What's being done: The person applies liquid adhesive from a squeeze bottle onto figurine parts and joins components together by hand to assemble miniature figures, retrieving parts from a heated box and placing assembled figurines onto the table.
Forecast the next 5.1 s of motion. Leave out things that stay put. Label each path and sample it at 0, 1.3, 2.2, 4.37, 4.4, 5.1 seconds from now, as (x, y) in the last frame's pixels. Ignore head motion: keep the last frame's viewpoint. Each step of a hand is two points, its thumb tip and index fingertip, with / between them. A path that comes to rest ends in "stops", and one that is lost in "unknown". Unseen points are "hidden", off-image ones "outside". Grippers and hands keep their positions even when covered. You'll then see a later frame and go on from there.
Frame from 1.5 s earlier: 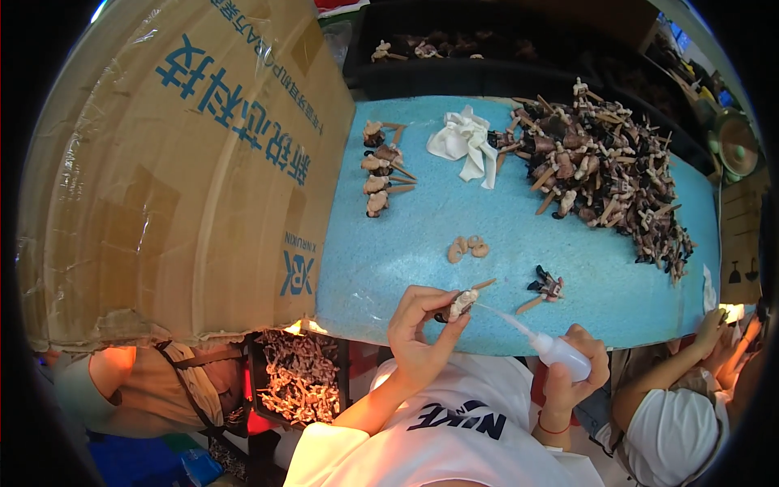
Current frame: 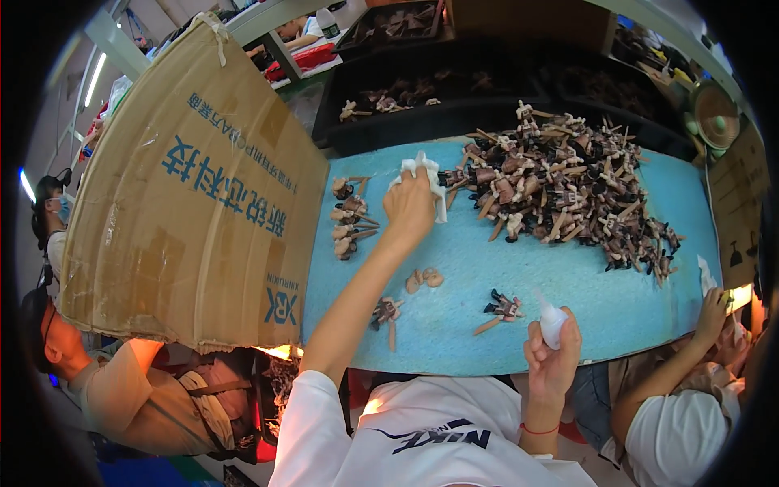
translucent glue squeeze bottle: (554, 325) (511, 314) (528, 329) (527, 338) (527, 337) (549, 331)
crumpled white cloth: (420, 183) (480, 268) (478, 264) (453, 250) (453, 247) (426, 155)
left hand: (432, 195)/(419, 183) (453, 272)/(456, 252) (445, 275)/(452, 266) (420, 263)/(424, 256) (421, 259)/(424, 250) (396, 168)/(398, 160)
right hand: (576, 317)/(552, 329) (516, 317)/(507, 314) (543, 331)/(523, 333) (537, 349)/(521, 340) (539, 345)/(521, 338) (567, 330)/(541, 327)

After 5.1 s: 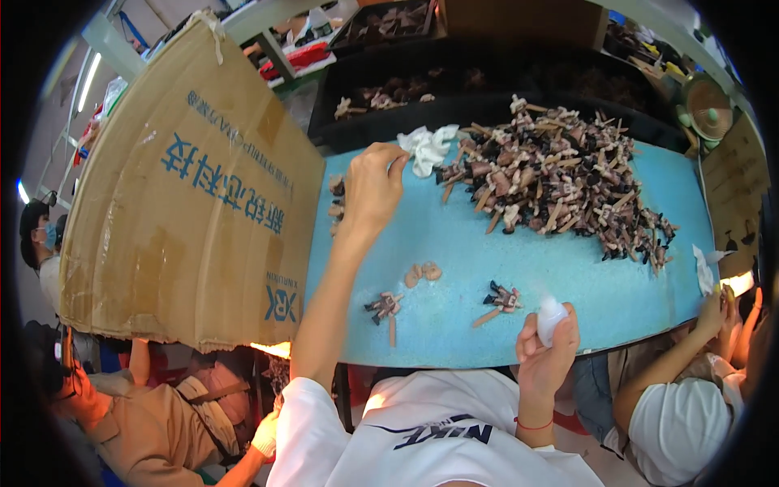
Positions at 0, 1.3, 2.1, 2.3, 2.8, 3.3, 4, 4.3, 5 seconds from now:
miniature figurine with tan sword: (386, 304) (401, 312) (400, 328) (394, 325) (395, 326) (397, 324) (402, 325) stops
translucent glue squeeze bottle: (551, 320) (528, 346) (513, 402) (505, 400) (500, 398) (500, 399) (512, 395) stops
left hand: (396, 161)/(398, 154) (421, 327)/(414, 305) (426, 342)/(413, 328) (423, 342)/(408, 329) (423, 344)/(408, 329) (419, 343)/(407, 329) (420, 346)/(409, 332) (428, 348)/(411, 333) (420, 346)/(408, 333)
right hand: (569, 318)/(543, 317) (527, 355)/(530, 340) (484, 417)/(523, 382) (473, 416)/(514, 383) (467, 414)/(507, 382) (467, 415)/(505, 381) (481, 411)/(518, 378) (473, 406)/(510, 376) (470, 410)/(511, 377)

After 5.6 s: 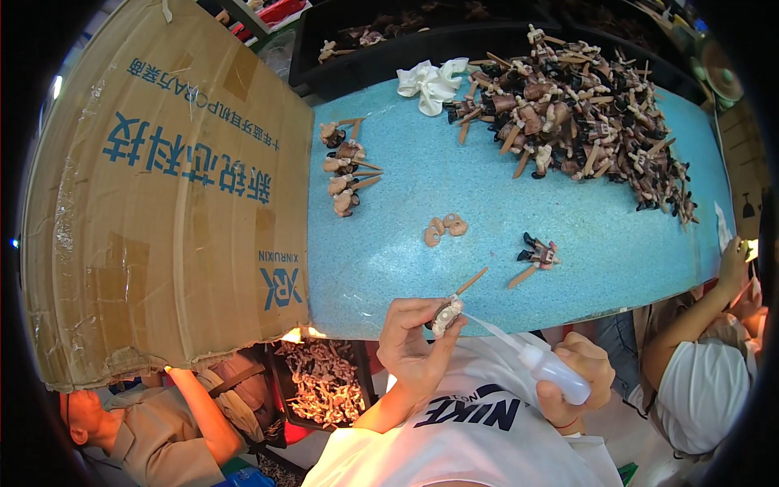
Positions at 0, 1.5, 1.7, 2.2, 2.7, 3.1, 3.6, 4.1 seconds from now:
miniature figurine with tan sword: (446, 315) (451, 312) (450, 312) (448, 311) (446, 311) (404, 288) (387, 284) (380, 284)
translucent glue squeeze bottle: (557, 375) (564, 378) (556, 378) (556, 370) (574, 355) (602, 265) (577, 227) (577, 227)
left hand: (451, 322)/(438, 310) (455, 321)/(442, 308) (455, 321)/(442, 309) (456, 322)/(442, 307) (456, 322)/(439, 305) (413, 303)/(402, 289) (394, 296)/(385, 278) (388, 297)/(375, 284)
right hand: (517, 392)/(562, 352) (521, 399)/(565, 356) (516, 397)/(558, 356) (516, 391)/(557, 351) (554, 373)/(580, 333) (592, 281)/(598, 255) (586, 249)/(598, 229) (460, 241)/(459, 227)

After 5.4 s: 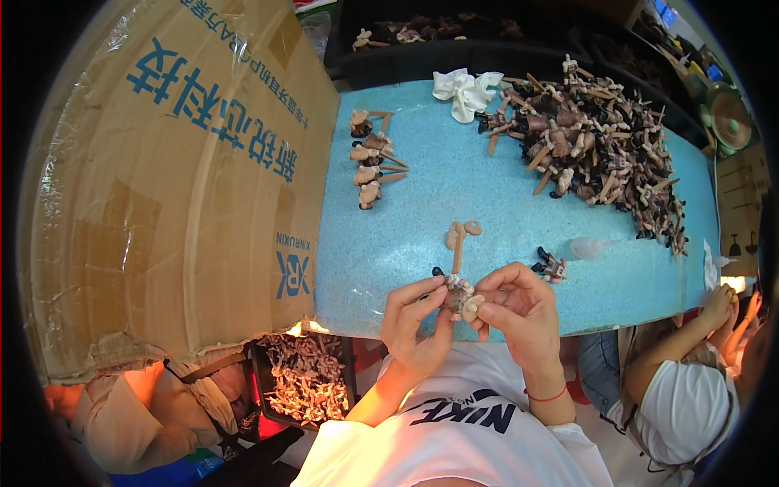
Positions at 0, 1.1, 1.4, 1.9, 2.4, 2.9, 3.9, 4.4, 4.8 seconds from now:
miniature figurine with tan sword: (456, 296) (462, 302) (468, 307) (479, 319) (487, 324) (492, 321) (479, 310) (482, 322) (483, 324)
left hand: (445, 304)/(442, 290) (442, 306)/(446, 286) (448, 321)/(455, 288) (471, 342)/(468, 300) (484, 344)/(481, 305) (481, 341)/(489, 300) (443, 312)/(484, 303) (457, 324)/(496, 306) (493, 345)/(490, 294)
right hand: (480, 311)/(485, 288) (478, 314)/(483, 282) (482, 321)/(484, 291) (495, 332)/(497, 303) (499, 335)/(509, 308) (503, 332)/(511, 305) (488, 331)/(500, 298) (493, 339)/(502, 311) (507, 345)/(527, 309)

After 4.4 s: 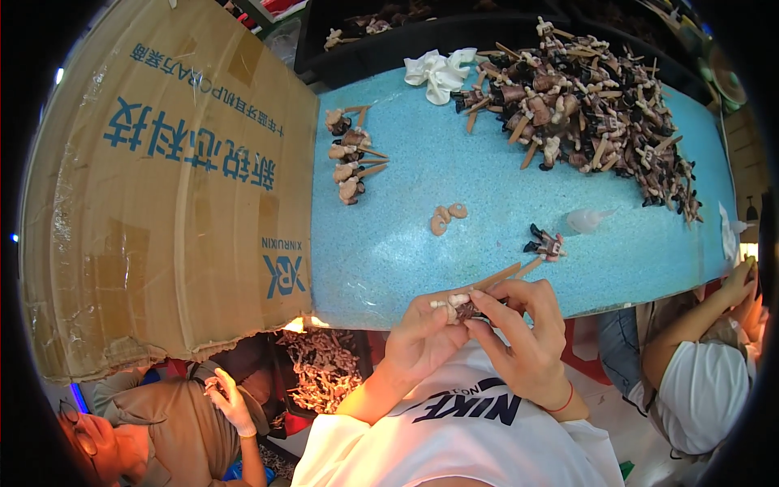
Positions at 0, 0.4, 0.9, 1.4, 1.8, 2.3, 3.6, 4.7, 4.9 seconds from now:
miniature figurine with tan sword: (463, 308) (464, 310) (469, 315) (477, 308) (479, 309) (478, 312) (470, 295) (480, 294) (476, 301)
left hand: (436, 312)/(479, 290) (475, 332)/(472, 278) (477, 339)/(473, 280) (480, 336)/(461, 282) (472, 332)/(466, 290) (468, 332)/(469, 292) (465, 316)/(435, 251) (432, 283)/(491, 272) (429, 283)/(488, 279)
right hand: (479, 325)/(480, 296) (491, 332)/(507, 292) (481, 336)/(487, 273) (491, 319)/(488, 274) (493, 318)/(486, 280) (490, 322)/(488, 277) (489, 315)/(500, 255) (492, 312)/(514, 277) (488, 322)/(508, 284)

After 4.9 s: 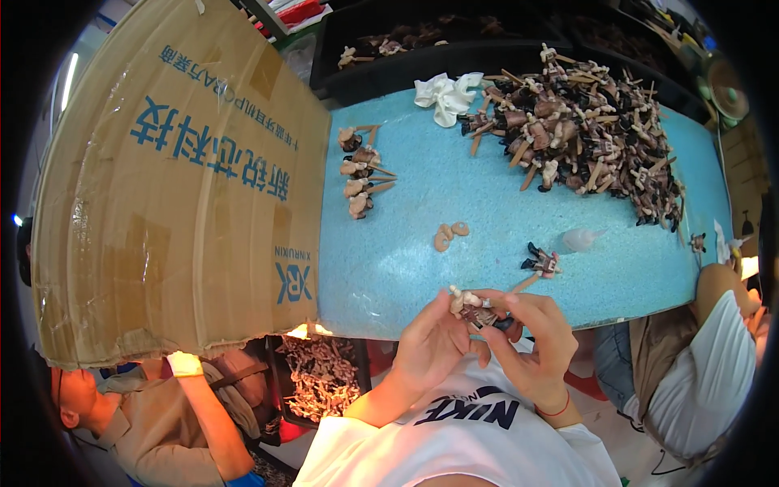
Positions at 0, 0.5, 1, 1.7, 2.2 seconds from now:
miniature figurine with tan sword: (476, 312) (477, 320) (481, 330) (372, 219) (361, 218)
left hand: (432, 295)/(488, 292) (438, 303)/(495, 297) (451, 330)/(496, 310) (381, 232)/(371, 218) (371, 232)/(340, 212)
right hand: (487, 331)/(506, 296) (485, 340)/(497, 313) (480, 347)/(504, 326) (496, 315)/(505, 278) (497, 312)/(494, 283)

